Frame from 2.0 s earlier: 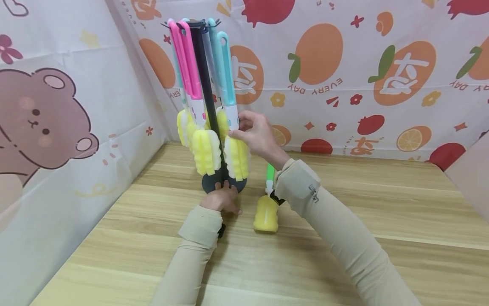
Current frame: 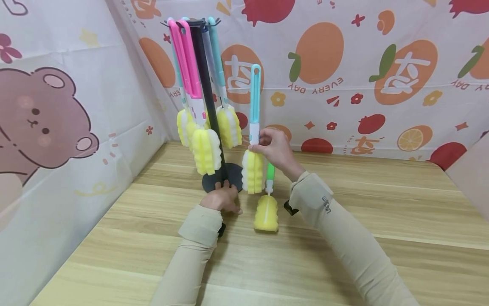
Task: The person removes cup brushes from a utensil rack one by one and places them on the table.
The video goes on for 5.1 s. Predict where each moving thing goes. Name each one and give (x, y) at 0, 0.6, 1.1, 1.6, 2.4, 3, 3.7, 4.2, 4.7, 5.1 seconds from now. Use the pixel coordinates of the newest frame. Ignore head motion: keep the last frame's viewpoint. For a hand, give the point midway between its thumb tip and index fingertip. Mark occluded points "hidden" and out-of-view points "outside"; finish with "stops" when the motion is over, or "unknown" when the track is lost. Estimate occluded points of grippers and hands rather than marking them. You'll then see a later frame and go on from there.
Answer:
teal-handled sponge cup brush: (254, 139) (261, 140) (263, 143) (267, 148) (275, 154) (279, 161) (283, 169) (285, 174) (286, 179) (287, 182)
right hand: (239, 144) (245, 144) (249, 146) (252, 149) (260, 153) (264, 160) (269, 167) (271, 172) (273, 178) (273, 180)

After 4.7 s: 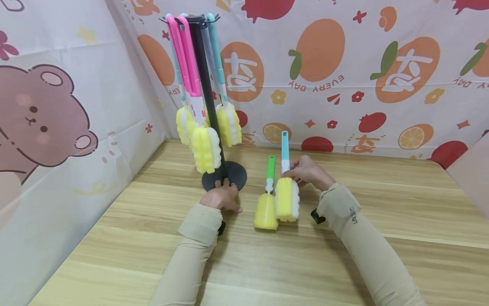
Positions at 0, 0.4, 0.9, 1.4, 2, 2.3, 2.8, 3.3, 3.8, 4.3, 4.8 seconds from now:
teal-handled sponge cup brush: (287, 178) (287, 181) (287, 184) (287, 187) (286, 191) (285, 192) (278, 193) (274, 193) stops
green-handled sponge cup brush: (268, 195) (268, 195) (268, 195) (268, 195) (268, 195) (267, 195) (261, 195) (257, 194) stops
right hand: (273, 176) (273, 178) (273, 182) (273, 185) (272, 189) (270, 192) (264, 193) (259, 193) (263, 184) (260, 177) (259, 170)

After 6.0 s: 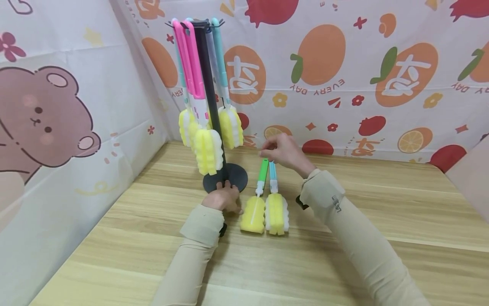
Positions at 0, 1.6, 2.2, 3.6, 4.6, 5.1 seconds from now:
right hand: (247, 155) (228, 136) (217, 133) (196, 122) (189, 124) (191, 123)

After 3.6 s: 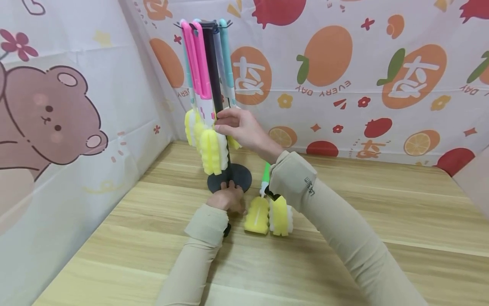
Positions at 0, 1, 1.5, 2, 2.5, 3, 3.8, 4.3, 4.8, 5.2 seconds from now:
pink-handled sponge cup brush: (208, 112) (213, 114) (215, 112) (219, 117) (229, 125) (240, 128) (251, 129) (257, 133) (263, 137) (266, 140)
right hand: (202, 122) (196, 124) (198, 122) (202, 127) (211, 133) (223, 136) (233, 138) (239, 138) (246, 140) (249, 142)

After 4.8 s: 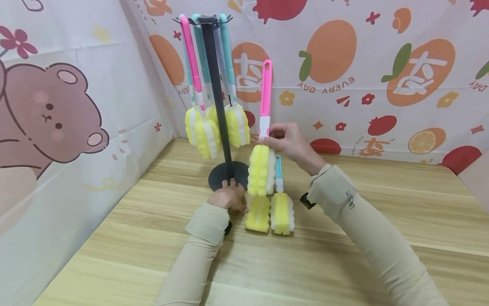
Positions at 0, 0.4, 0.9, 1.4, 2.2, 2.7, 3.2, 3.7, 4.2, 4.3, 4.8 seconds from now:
pink-handled sponge cup brush: (264, 135) (268, 139) (271, 143) (273, 147) (280, 152) (284, 155) (289, 159) (290, 163) (294, 167) (295, 168) (297, 176)
right hand: (246, 139) (250, 141) (255, 145) (258, 149) (264, 154) (269, 156) (273, 160) (275, 164) (278, 169) (279, 168) (282, 175)

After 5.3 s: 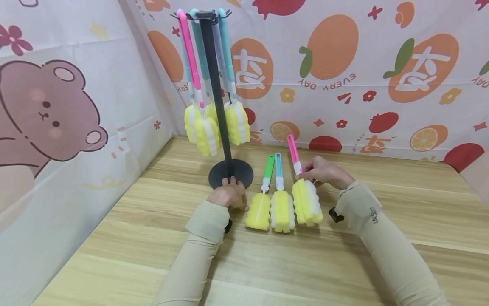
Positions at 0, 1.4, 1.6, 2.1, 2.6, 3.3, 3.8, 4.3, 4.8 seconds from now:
pink-handled sponge cup brush: (301, 180) (298, 192) (299, 192) (299, 191) (302, 192) stops
right hand: (286, 180) (284, 191) (283, 189) (282, 188) (285, 187) (288, 182) (281, 160) (276, 148) (273, 141)

